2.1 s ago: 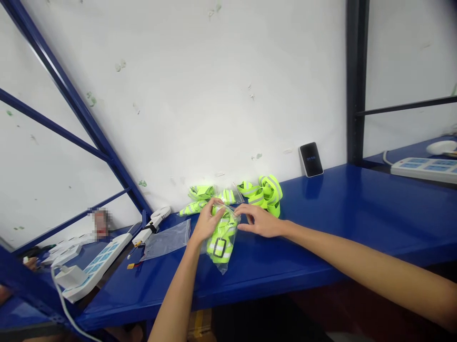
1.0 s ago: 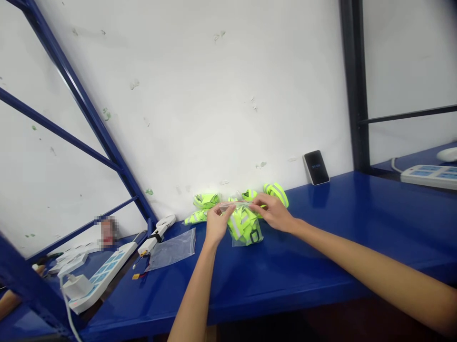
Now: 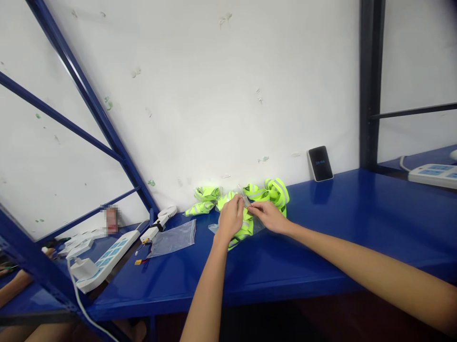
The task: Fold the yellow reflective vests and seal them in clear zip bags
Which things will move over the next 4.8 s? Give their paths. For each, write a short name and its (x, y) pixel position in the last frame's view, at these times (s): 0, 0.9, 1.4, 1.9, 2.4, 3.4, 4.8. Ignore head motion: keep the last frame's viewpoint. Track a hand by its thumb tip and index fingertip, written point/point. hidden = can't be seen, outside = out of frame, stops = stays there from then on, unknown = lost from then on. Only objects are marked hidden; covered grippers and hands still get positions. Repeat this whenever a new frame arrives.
yellow reflective vest in clear zip bag: (243, 226) (249, 226) (247, 225) (241, 226) (241, 228) (237, 232) (237, 234)
left hand: (243, 200)/(246, 202) (250, 203)/(250, 203) (247, 201)/(248, 202) (238, 201)/(241, 205) (240, 202)/(241, 206) (245, 206)/(246, 209) (245, 209)/(246, 212)
right hand: (248, 208)/(255, 218) (250, 205)/(248, 210) (250, 208)/(250, 214) (249, 211)/(248, 214) (248, 211)/(247, 215) (249, 210)/(248, 212) (249, 215)/(246, 218)

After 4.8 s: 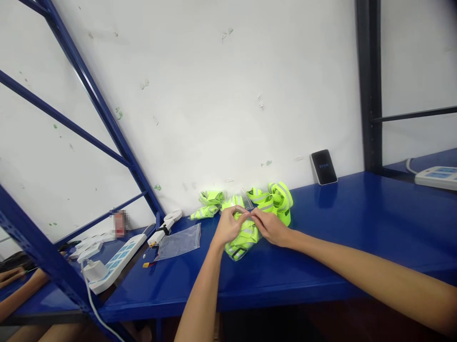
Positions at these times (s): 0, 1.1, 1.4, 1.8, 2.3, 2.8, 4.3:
yellow reflective vest in clear zip bag: (242, 237) (234, 241) (236, 241) (234, 240) (236, 238) (237, 242) (230, 210)
left hand: (249, 213)/(250, 216) (239, 215)/(241, 216) (241, 215)/(241, 219) (239, 216)/(241, 216) (242, 215)/(242, 217) (242, 215)/(242, 220) (241, 228)/(243, 218)
right hand: (253, 219)/(251, 222) (250, 220)/(250, 224) (249, 219)/(249, 223) (246, 221)/(248, 222) (246, 220)/(247, 220) (248, 217)/(249, 222) (274, 206)/(272, 197)

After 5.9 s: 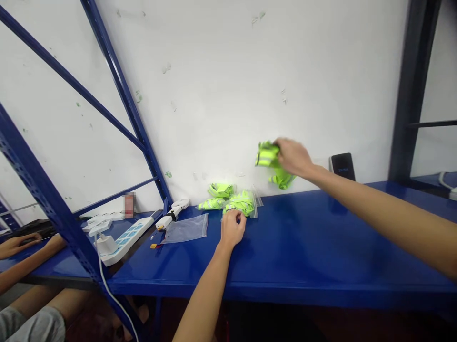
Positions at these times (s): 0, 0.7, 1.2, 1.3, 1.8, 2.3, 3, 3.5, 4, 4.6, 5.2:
yellow reflective vest: hidden (279, 212) (272, 213) (274, 215) (286, 210) (288, 215) (292, 210) (287, 209) (279, 211) (279, 213) (273, 215)
left hand: (242, 215)/(244, 220) (259, 223)/(246, 198) (247, 217)/(240, 199) (241, 217)/(242, 203) (250, 220)/(245, 204) (262, 228)/(255, 201) (262, 210)/(254, 202) (247, 201)/(250, 204) unknown

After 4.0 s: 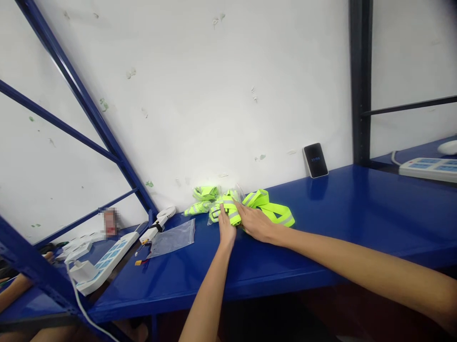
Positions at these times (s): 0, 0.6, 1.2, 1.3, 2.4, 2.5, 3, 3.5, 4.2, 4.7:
yellow reflective vest: (258, 208) (259, 210) (253, 212) (253, 212) (244, 215) (244, 215) (247, 216) (242, 213) stops
right hand: (245, 220)/(228, 201) (250, 215)/(231, 202) (252, 235)/(234, 195) (252, 229)/(236, 196) (245, 230)/(234, 195) (245, 228)/(235, 195) (247, 235)/(235, 195) (243, 228)/(235, 199) (251, 225)/(235, 198) (248, 233)/(237, 195)

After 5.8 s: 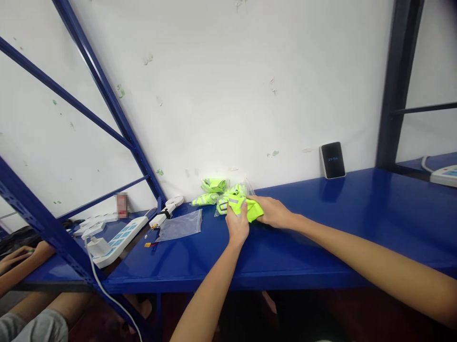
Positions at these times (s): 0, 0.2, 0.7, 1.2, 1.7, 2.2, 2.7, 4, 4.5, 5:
yellow reflective vest: (249, 208) (250, 211) (253, 212) (253, 211) (254, 211) (259, 214) (255, 212) (251, 212) (250, 206) (259, 206)
left hand: (247, 203)/(239, 199) (247, 204)/(240, 200) (243, 202)/(245, 197) (246, 203)/(247, 199) (239, 200)/(251, 200) (248, 203)/(253, 204) unknown
right hand: (258, 218)/(246, 196) (256, 218)/(251, 205) (259, 221)/(249, 193) (257, 221)/(254, 210) (264, 210)/(257, 206) (258, 213)/(257, 212) (264, 213)/(260, 206) (271, 217)/(264, 210) (259, 194)/(247, 182) (270, 189)/(262, 178)

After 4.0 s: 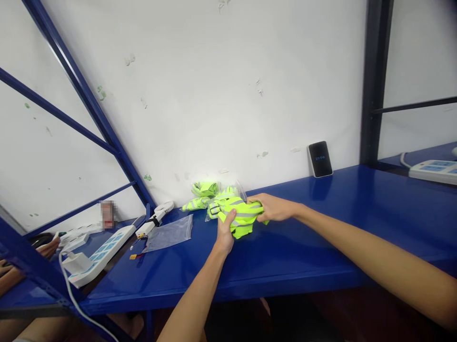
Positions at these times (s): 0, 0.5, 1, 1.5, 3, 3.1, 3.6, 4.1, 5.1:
yellow reflective vest: (241, 216) (240, 209) (248, 209) (238, 200) (244, 218) (246, 219) (254, 207) (257, 215) (254, 213)
empty clear zip bag: (169, 234) (169, 234) (169, 234) (169, 234) (185, 225) (196, 222) (214, 215) (219, 213) (212, 226)
left hand: (235, 209)/(235, 201) (225, 201)/(235, 195) (235, 200)/(248, 194) (226, 197)/(224, 196) (202, 232)/(200, 220) (213, 235)/(211, 218) (248, 227)/(242, 208) (250, 233)/(244, 207) (256, 231)/(246, 204)
right hand: (261, 219)/(254, 213) (247, 196)/(236, 184) (258, 191)/(251, 180) (245, 197)/(245, 186) (242, 219)/(242, 202) (243, 218)/(242, 203) (252, 204)/(251, 196) (253, 215)/(247, 201) (249, 206)/(250, 200)

